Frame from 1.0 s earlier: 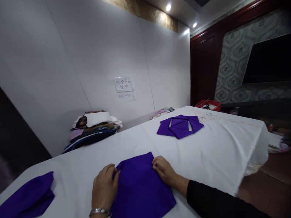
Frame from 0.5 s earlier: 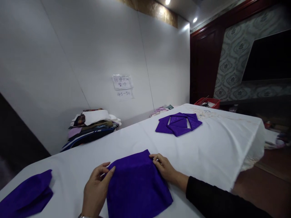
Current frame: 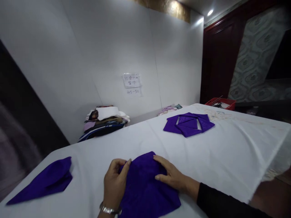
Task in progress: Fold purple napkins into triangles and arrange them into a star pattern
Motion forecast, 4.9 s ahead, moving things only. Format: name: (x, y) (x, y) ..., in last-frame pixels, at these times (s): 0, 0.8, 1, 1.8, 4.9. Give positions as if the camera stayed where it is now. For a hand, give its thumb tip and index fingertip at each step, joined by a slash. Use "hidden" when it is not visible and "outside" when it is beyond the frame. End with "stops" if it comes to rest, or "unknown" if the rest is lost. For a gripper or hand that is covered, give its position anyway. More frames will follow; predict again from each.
purple napkin: (145, 187) (156, 181) (158, 180) (148, 169) (164, 182)
left hand: (131, 160)/(126, 164) (125, 162)/(124, 158) (140, 173)/(137, 166) (119, 178)/(120, 179) outside
right hand: (158, 179)/(155, 159) (166, 148)/(165, 146) (165, 157)/(164, 149) (168, 155)/(168, 157) unknown

